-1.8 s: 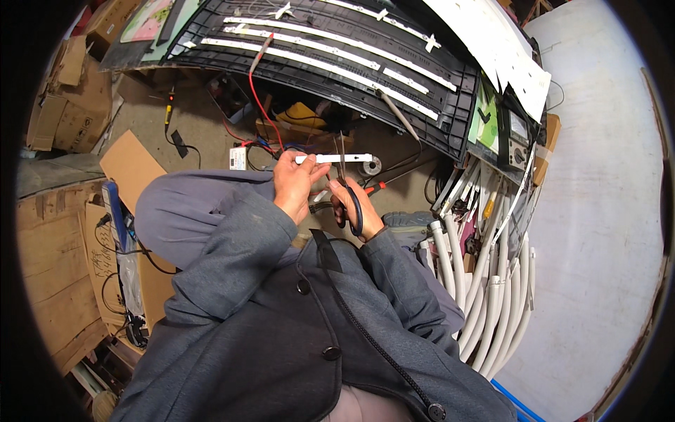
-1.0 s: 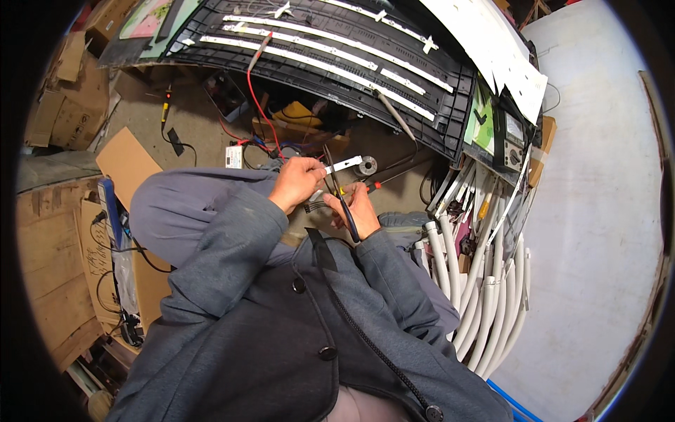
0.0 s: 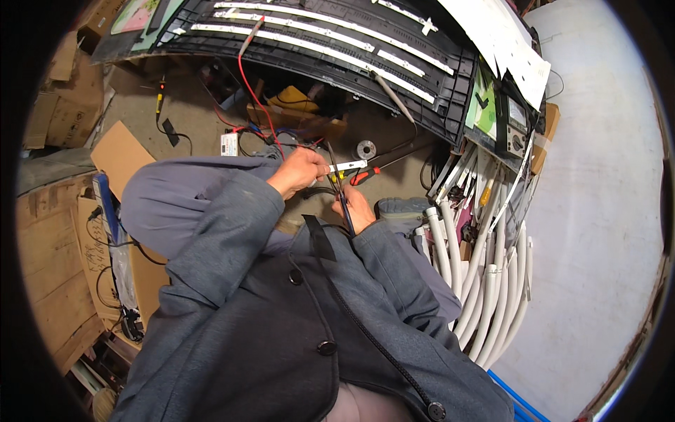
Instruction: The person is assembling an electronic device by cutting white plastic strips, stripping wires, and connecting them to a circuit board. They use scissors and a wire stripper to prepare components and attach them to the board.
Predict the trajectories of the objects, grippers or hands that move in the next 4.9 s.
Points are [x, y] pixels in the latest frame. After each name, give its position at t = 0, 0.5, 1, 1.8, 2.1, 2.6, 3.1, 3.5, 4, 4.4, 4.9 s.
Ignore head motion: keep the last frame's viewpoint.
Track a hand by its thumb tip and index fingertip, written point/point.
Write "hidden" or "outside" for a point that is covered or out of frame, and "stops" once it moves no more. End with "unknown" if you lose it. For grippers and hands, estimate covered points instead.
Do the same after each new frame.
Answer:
blue-handled scissors: [341, 190] [353, 190] [350, 192] [348, 211] [344, 217] [347, 221] [353, 204] [388, 232] [376, 200] [356, 208] [347, 209]
short white LED strip: [339, 168] [329, 160] [329, 181] [337, 189] [332, 196] [321, 201] [322, 171] [316, 171] [291, 176] [294, 172] [290, 182]
left hand: [326, 169]/[325, 176] [328, 160]/[330, 164] [339, 169]/[340, 171] [336, 189]/[334, 194] [331, 194]/[329, 198] [329, 194]/[328, 198] [328, 157]/[337, 156] [318, 162]/[327, 154] [295, 157]/[306, 152] [297, 162]/[308, 158] [299, 164]/[306, 160]
right hand: [335, 203]/[343, 201] [344, 203]/[354, 203] [336, 204]/[346, 199] [344, 227]/[355, 223] [341, 232]/[352, 230] [341, 235]/[353, 231] [359, 239]/[360, 206] [377, 250]/[369, 243] [364, 196]/[370, 187] [346, 198]/[357, 202] [337, 202]/[353, 204]

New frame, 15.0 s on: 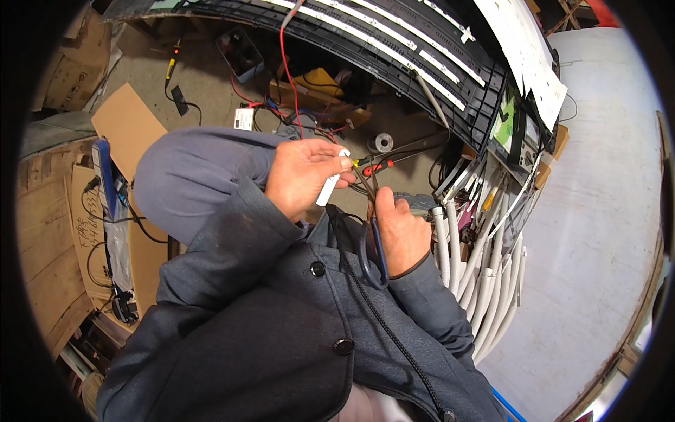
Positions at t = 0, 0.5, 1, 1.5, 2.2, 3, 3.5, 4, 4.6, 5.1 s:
blue-handled scissors: [373, 217] [376, 215] [388, 216] [371, 219] [371, 220] [369, 220] [380, 218] [387, 209] [383, 183] [387, 180]
short white LED strip: [332, 178] [331, 178] [333, 183] [334, 180] [334, 181] [332, 181] [333, 183] [334, 180] [337, 172] [336, 164]
left hand: [349, 160]/[347, 155] [346, 159]/[345, 155] [349, 165]/[350, 160] [350, 162]/[350, 156] [350, 162]/[350, 158] [348, 162]/[348, 157] [350, 166]/[351, 161] [349, 160]/[348, 156] [340, 138]/[340, 144] [329, 131]/[328, 139]
right hand: [374, 210]/[386, 208] [372, 210]/[385, 207] [375, 209]/[392, 210] [381, 216]/[387, 211] [376, 216]/[385, 212] [374, 218]/[383, 212] [376, 216]/[388, 213] [380, 202]/[393, 206] [341, 193]/[360, 177] [346, 190]/[365, 172]

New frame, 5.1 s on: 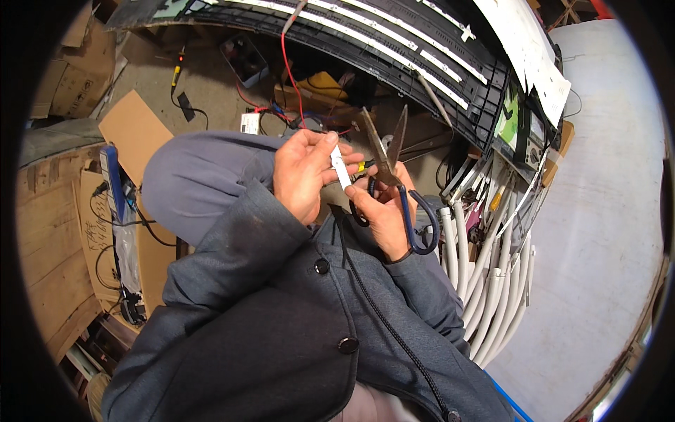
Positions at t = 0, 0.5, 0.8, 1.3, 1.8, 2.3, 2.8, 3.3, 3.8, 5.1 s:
blue-handled scissors: [391, 180] [406, 172] [406, 185] [400, 205] [395, 207] [395, 208] [396, 208] [391, 205] stops
short white LED strip: [340, 166] [366, 195] [342, 183] [337, 177] stops
left hand: [331, 132]/[332, 141] [359, 191]/[360, 186] [349, 164]/[353, 164] [344, 157]/[351, 154] [350, 162]/[350, 158] [351, 162]/[352, 161] [352, 157]/[354, 162] [349, 155]/[350, 156] [350, 159]/[352, 159] [350, 163]/[351, 158]
right hand: [351, 191]/[369, 172] [371, 193]/[385, 172] [393, 180]/[402, 184] [388, 195]/[408, 204] [386, 198]/[406, 205] [385, 197]/[405, 204] [387, 197]/[405, 202] [386, 197]/[403, 202] stops

